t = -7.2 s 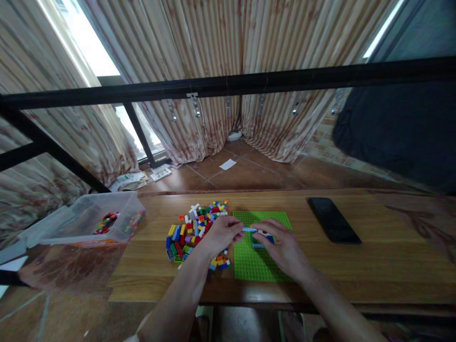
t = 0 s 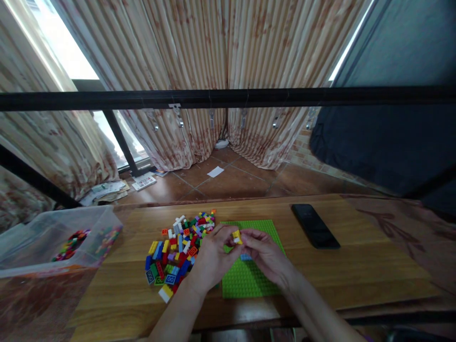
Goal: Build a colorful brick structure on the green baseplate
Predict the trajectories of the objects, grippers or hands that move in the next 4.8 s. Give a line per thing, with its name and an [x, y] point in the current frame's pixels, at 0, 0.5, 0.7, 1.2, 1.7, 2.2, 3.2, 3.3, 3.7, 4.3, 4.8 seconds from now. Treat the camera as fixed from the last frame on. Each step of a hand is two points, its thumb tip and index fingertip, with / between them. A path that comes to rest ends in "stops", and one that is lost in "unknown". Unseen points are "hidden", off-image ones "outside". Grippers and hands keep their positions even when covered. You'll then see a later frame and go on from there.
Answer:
small light blue brick: [249, 228] [256, 227] [258, 236] [247, 244] [248, 251] [248, 245] [227, 260] [225, 261] [216, 268] hidden hidden
yellow brick: [237, 235] [233, 237] [232, 242] [232, 246] [231, 247] [231, 248] [221, 246] [222, 246] [202, 236] [225, 244] [254, 240]
left hand: [240, 244]/[242, 235] [237, 246]/[239, 235] [232, 250]/[237, 240] [230, 253]/[235, 245] [229, 253]/[233, 246] [228, 254]/[233, 247] [221, 251]/[228, 244] [220, 252]/[228, 245] [199, 245]/[210, 231] [224, 254]/[232, 246] [215, 241]/[219, 235]
right hand: [241, 238]/[240, 237] [259, 226]/[254, 224] [258, 237]/[255, 232] [252, 247]/[250, 249] [250, 255]/[245, 248] [250, 247]/[246, 245] [224, 247]/[223, 249] [226, 246]/[225, 250] [219, 266]/[214, 268] [224, 251]/[224, 249] [257, 242]/[254, 239]

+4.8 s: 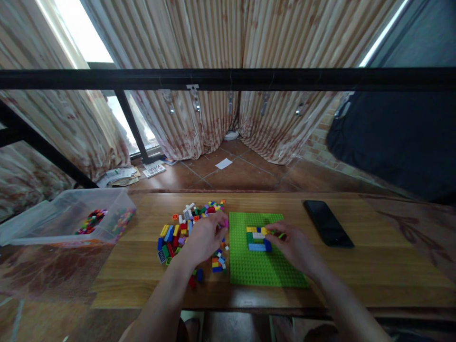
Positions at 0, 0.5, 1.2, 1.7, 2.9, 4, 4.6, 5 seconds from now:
yellow brick: [264, 231] [258, 240] [259, 241] [260, 241] [260, 241] hidden [259, 241] [259, 241]
left hand: [225, 229]/[229, 224] [231, 237]/[234, 231] [248, 255]/[259, 239] [250, 256]/[260, 238] [249, 255]/[257, 240] [268, 265]/[257, 243] [213, 209]/[214, 204] [208, 207]/[208, 204]
right hand: [268, 233]/[264, 230] [260, 242]/[255, 239] [264, 235]/[262, 239] [264, 239]/[262, 240] [264, 237]/[264, 237] [261, 237]/[266, 239] [229, 259]/[230, 259] [222, 263]/[218, 263]

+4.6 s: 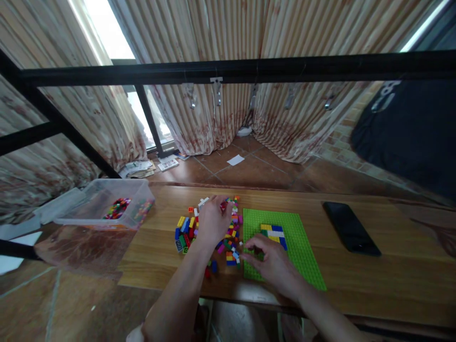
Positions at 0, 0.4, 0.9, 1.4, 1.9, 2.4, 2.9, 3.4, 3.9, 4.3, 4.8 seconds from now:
lime green brick: hidden hidden hidden hidden [255, 229] [258, 231] [242, 214] [247, 215] [288, 212] [279, 222] [264, 224]
small yellow brick: hidden hidden hidden hidden [258, 225] [263, 230] [244, 248] hidden hidden hidden hidden
left hand: [229, 203]/[229, 199] [223, 202]/[224, 198] [229, 219]/[227, 214] [229, 218]/[233, 208] [256, 233]/[261, 213] [262, 233]/[260, 222] [242, 213]/[242, 204] [251, 221]/[250, 209] [264, 222]/[260, 211] [256, 225]/[257, 214] [256, 227]/[259, 216]
right hand: [244, 253]/[245, 253] [236, 256]/[232, 256] [243, 246]/[239, 245] [245, 243]/[241, 244] [261, 230]/[253, 223] [264, 233]/[258, 232] [246, 252]/[237, 248] [258, 230]/[253, 229] [287, 217]/[284, 213] [284, 226]/[276, 219] [266, 230]/[263, 222]

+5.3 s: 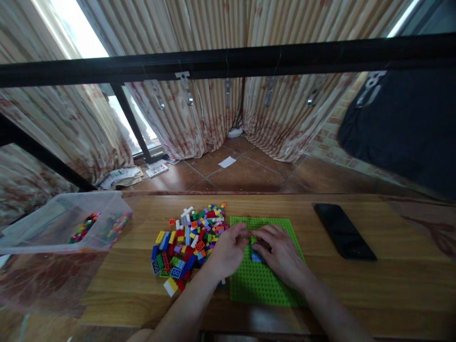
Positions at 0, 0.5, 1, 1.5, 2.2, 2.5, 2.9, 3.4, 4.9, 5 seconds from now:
left hand: [247, 242]/[250, 226] [245, 244]/[248, 228] [246, 245]/[246, 228] [246, 247]/[247, 228] [248, 244]/[250, 226] [250, 248]/[252, 231] [198, 219]/[204, 212] [197, 248]/[198, 247] [247, 232]/[248, 225] [243, 231]/[244, 225]
right hand: [255, 245]/[250, 237] [255, 243]/[251, 238] [255, 242]/[252, 236] [254, 241]/[251, 236] [253, 235]/[251, 236] [251, 236]/[251, 237] [251, 236]/[250, 236] [253, 234]/[251, 234] [269, 231]/[263, 217] [267, 233]/[259, 219]

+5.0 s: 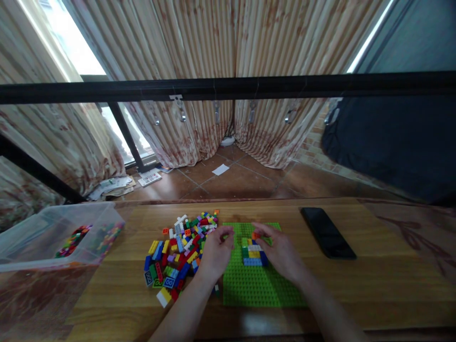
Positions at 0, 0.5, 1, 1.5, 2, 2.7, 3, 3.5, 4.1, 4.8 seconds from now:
yellow brick: hidden hidden hidden hidden hidden hidden hidden hidden [151, 250] [185, 246]
left hand: [235, 236]/[236, 231] [244, 239]/[246, 229] [248, 240]/[244, 228] [248, 241]/[243, 228] [246, 242]/[246, 231] [245, 241]/[248, 233] [246, 242]/[247, 232] [211, 218]/[213, 213] [148, 224]/[148, 226] [153, 249]/[155, 246]
right hand: [258, 238]/[250, 224] [253, 244]/[242, 228] [254, 244]/[244, 226] [254, 239]/[247, 231] [252, 240]/[245, 236] [254, 237]/[248, 231] [252, 239]/[247, 234] [261, 226]/[256, 224] [209, 284]/[205, 272] [214, 272]/[209, 268]

